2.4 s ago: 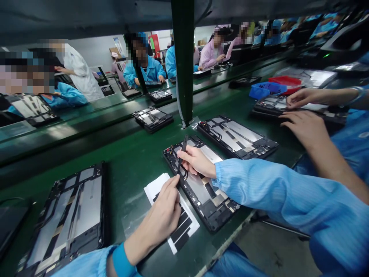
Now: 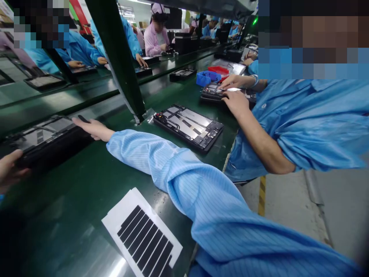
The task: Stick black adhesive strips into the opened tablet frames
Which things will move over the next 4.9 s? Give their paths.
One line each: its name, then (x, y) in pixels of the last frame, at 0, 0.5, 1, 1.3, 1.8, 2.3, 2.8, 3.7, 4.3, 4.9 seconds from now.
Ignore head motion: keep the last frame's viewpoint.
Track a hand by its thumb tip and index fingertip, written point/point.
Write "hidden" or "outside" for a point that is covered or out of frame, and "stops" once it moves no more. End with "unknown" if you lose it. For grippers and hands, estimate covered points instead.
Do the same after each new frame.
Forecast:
black tweezers: hidden hidden (203, 140) (192, 161) (160, 208) (153, 156) (151, 158) (150, 137) (113, 270) (66, 275)
opened tablet frame: hidden (101, 142) (171, 159) (158, 171) stops
white sheet of black adhesive strips: (144, 240) (144, 240) (145, 225) (135, 222) (135, 217) stops
clear backing film: outside outside outside outside outside outside outside outside (96, 276) (104, 276)

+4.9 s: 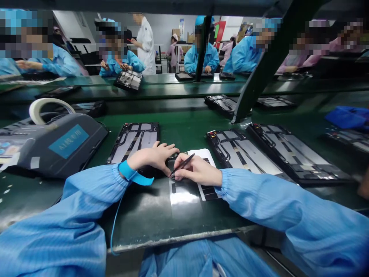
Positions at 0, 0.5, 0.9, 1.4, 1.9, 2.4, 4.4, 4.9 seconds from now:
black tweezers: (183, 165) (183, 165) (188, 160) (228, 140) (224, 135) (224, 136) hidden (217, 115)
opened tablet frame: (239, 155) (239, 155) (239, 155) (239, 155) (239, 155) (239, 155) hidden (189, 94)
left hand: (171, 177)/(179, 153) (171, 182)/(178, 153) (169, 179)/(177, 151) (219, 175)/(219, 173) (216, 173)/(218, 174) (217, 172)/(221, 176) (180, 89)/(179, 91) unknown
right hand: (173, 174)/(175, 170) (174, 172)/(177, 173) (180, 161)/(183, 161) (222, 141)/(226, 145) (219, 137)/(222, 141) (219, 138)/(221, 141) (228, 123)/(225, 130) (213, 116)/(213, 119)

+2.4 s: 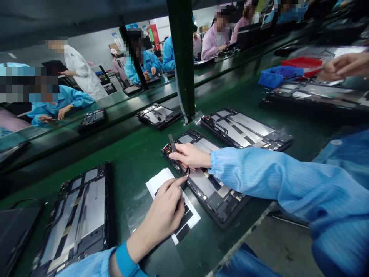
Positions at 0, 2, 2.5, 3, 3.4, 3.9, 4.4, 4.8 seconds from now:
black tweezers: (175, 151) hidden (168, 124) (187, 129) (210, 136) (264, 151) (252, 165) (257, 174)
opened tablet frame: (206, 175) hidden outside outside stops
opened tablet frame: (159, 116) (159, 116) (159, 116) (126, 132) (141, 131) (204, 152) (211, 165) (202, 170)
white sheet of black adhesive strips: (174, 208) (174, 208) (174, 208) (174, 208) (174, 208) (174, 208) (181, 210) (180, 209)
left hand: (180, 199)/(184, 203) (81, 136)/(80, 140) unknown
right hand: (170, 156)/(174, 158) (178, 132)/(179, 138) (165, 127)/(167, 130) (146, 125)/(148, 125) (158, 119)/(162, 128) (241, 157)/(247, 164) (239, 170)/(243, 175) (236, 163)/(233, 187)

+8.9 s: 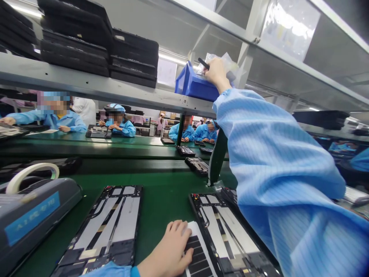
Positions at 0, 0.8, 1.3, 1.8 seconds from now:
black tweezers: hidden (203, 63) (213, 54) hidden

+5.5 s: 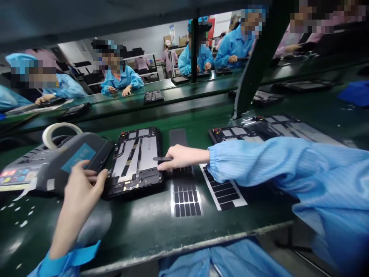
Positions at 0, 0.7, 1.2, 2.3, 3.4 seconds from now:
black tweezers: (164, 159) (203, 161) (204, 160) (239, 132) (233, 133)
clear sheet of small black adhesive strips: (183, 178) (183, 168) (183, 168) (185, 169) (188, 173)
left hand: (107, 169)/(94, 163) (196, 191)/(192, 170) (198, 192)/(192, 170) (198, 189)/(194, 169) (225, 169)/(226, 170)
right hand: (158, 172)/(173, 171) (194, 168)/(196, 169) (196, 166)/(198, 169) (227, 138)/(231, 142) (225, 132)/(231, 138)

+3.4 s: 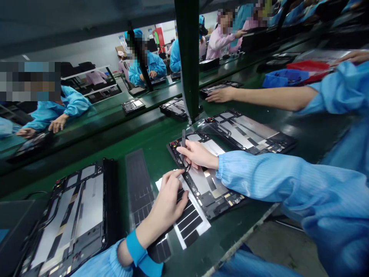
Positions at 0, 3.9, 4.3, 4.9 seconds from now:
black tweezers: (184, 146) hidden hidden (223, 179)
opened tablet frame: (178, 109) (137, 111) (216, 166) (200, 186)
white sheet of black adhesive strips: (186, 214) (186, 214) (183, 217) (176, 201)
left hand: (184, 191)/(184, 192) (115, 110)/(123, 117) (174, 227)/(180, 205) (173, 215)/(184, 203)
right hand: (175, 149)/(183, 152) (151, 103)/(153, 112) (231, 148)/(239, 157) (207, 181)/(209, 194)

